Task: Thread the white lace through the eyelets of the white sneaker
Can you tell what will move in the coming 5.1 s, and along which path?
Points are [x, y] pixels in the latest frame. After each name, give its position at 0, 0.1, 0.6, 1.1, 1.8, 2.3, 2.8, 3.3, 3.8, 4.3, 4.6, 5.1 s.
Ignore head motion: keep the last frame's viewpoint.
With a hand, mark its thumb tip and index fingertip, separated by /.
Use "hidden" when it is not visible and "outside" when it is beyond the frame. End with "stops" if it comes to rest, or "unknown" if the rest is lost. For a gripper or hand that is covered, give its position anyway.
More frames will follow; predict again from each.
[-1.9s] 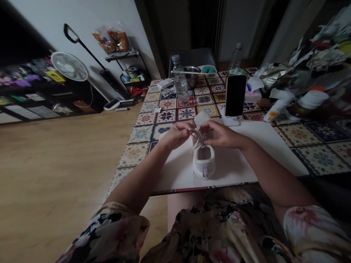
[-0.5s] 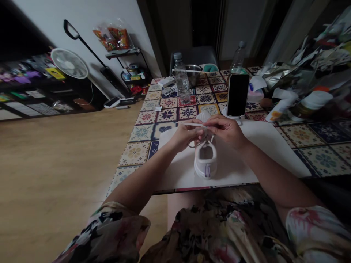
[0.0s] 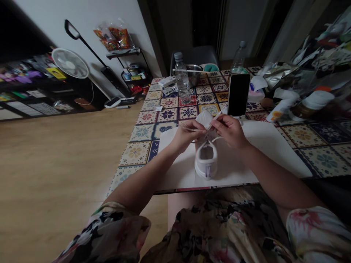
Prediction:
white shoelace: [207, 132] [207, 133] [205, 132] [207, 127] [206, 141] [206, 142] [206, 142] [206, 140] stops
left hand: [209, 133]/[201, 132] [209, 133]/[203, 132] [205, 129]/[201, 128] [200, 120]/[195, 124] [196, 138]/[192, 137] [199, 142]/[191, 147] [195, 151]/[190, 151] [194, 138]/[194, 139] [200, 141]/[199, 140] [203, 141]/[201, 134] [203, 140]/[197, 136] [204, 142]/[199, 137]
right hand: [210, 122]/[212, 126] [209, 122]/[215, 123] [204, 136]/[204, 136] [212, 124]/[214, 125] [231, 153]/[229, 151] [213, 132]/[223, 143] [221, 151]/[224, 152] [220, 139]/[217, 141] [206, 133]/[203, 133] [200, 142]/[204, 136] [200, 136]/[205, 137] [204, 130]/[209, 132]

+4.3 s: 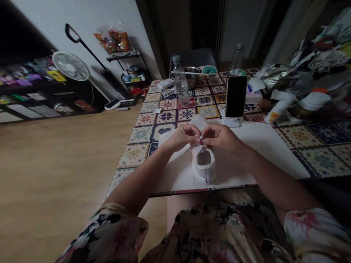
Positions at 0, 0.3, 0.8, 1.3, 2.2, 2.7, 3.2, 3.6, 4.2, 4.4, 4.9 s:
left hand: [201, 143]/[199, 136] [201, 142]/[195, 137] [202, 144]/[197, 139] [202, 143]/[196, 137] [200, 140]/[198, 138] [202, 138]/[199, 138] [198, 136]/[194, 134] [201, 153]/[199, 147] [203, 154]/[202, 148] [203, 154]/[202, 148] [189, 137]/[188, 140]
right hand: [198, 144]/[202, 138] [198, 138]/[203, 139] [202, 132]/[206, 134] [203, 143]/[202, 138] [200, 141]/[203, 143] [204, 156]/[207, 156] [204, 151]/[208, 143] [202, 151]/[203, 146] [222, 127]/[213, 128] [204, 142]/[204, 140] [209, 142]/[211, 143]

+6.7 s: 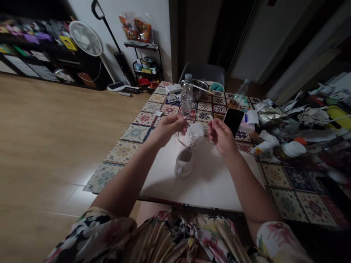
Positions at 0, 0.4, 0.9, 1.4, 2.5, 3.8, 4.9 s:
left hand: [188, 120]/[184, 126] [201, 136]/[200, 130] [196, 144]/[197, 144] [195, 140]/[192, 142] [181, 139]/[182, 139] [190, 147]/[189, 146] [192, 147]/[191, 146]
right hand: [212, 120]/[210, 126] [196, 135]/[194, 135] [199, 138]/[199, 141] [193, 145]/[194, 143] [198, 148]/[202, 154] [193, 145]/[194, 145] [191, 147]/[192, 148]

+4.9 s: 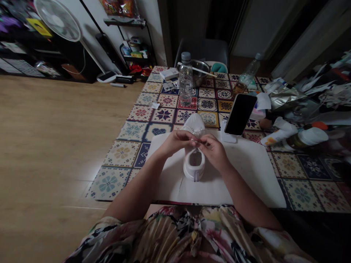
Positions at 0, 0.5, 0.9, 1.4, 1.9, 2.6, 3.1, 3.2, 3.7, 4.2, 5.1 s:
white shoelace: [196, 144] [196, 145] [196, 147] [197, 145] [197, 145] [194, 148] [204, 144] [200, 138] [198, 148] [197, 146] [200, 143]
left hand: [198, 145]/[196, 142] [198, 143]/[193, 144] [196, 143]/[190, 144] [193, 139]/[190, 140] [192, 138]/[190, 139] [193, 152]/[192, 149] [195, 153]/[194, 149] [195, 152]/[195, 149] [198, 152]/[198, 151] [171, 132]/[172, 139] [201, 144]/[196, 142]
right hand: [196, 144]/[197, 144] [196, 146]/[197, 145] [199, 148]/[199, 150] [199, 159]/[200, 161] [199, 159]/[200, 160] [196, 152]/[189, 150] [221, 145]/[223, 139] [207, 146]/[217, 130] [201, 151]/[200, 142] [216, 136]/[220, 132] [201, 151]/[199, 146]

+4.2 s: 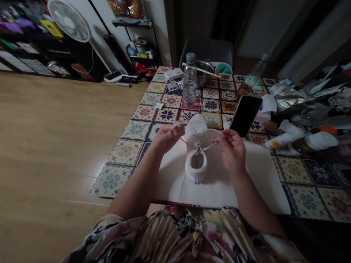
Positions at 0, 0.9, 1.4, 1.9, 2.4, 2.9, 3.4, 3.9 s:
left hand: [173, 133]/[175, 139] [203, 145]/[199, 143] [207, 156]/[201, 152] [206, 149]/[201, 148] [205, 147]/[200, 148] [179, 119]/[176, 124] [181, 127]/[177, 128] [188, 152]/[184, 154]
right hand: [219, 138]/[223, 134] [203, 152]/[201, 147] [210, 144]/[216, 142] [203, 150]/[203, 148] [203, 151]/[196, 147] [232, 143]/[230, 145] [220, 147]/[222, 151] [208, 156]/[210, 159]

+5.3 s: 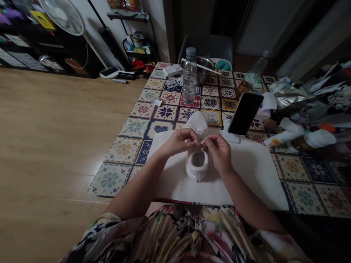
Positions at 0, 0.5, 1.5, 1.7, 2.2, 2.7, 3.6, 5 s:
white shoelace: [201, 144] [198, 145] [199, 143] [199, 144] [199, 145] [203, 151] [198, 149] [207, 145]
left hand: [203, 147]/[197, 144] [202, 143]/[199, 142] [197, 137]/[192, 140] [196, 136]/[192, 139] [193, 132]/[191, 135] [197, 153]/[196, 149] [199, 152]/[197, 150] [208, 149]/[203, 147]
right hand: [205, 139]/[205, 141] [200, 144]/[200, 147] [200, 156]/[203, 159] [199, 158]/[203, 161] [200, 154]/[203, 153] [229, 178]/[227, 174] [203, 154]/[203, 154] [206, 148]/[204, 150]

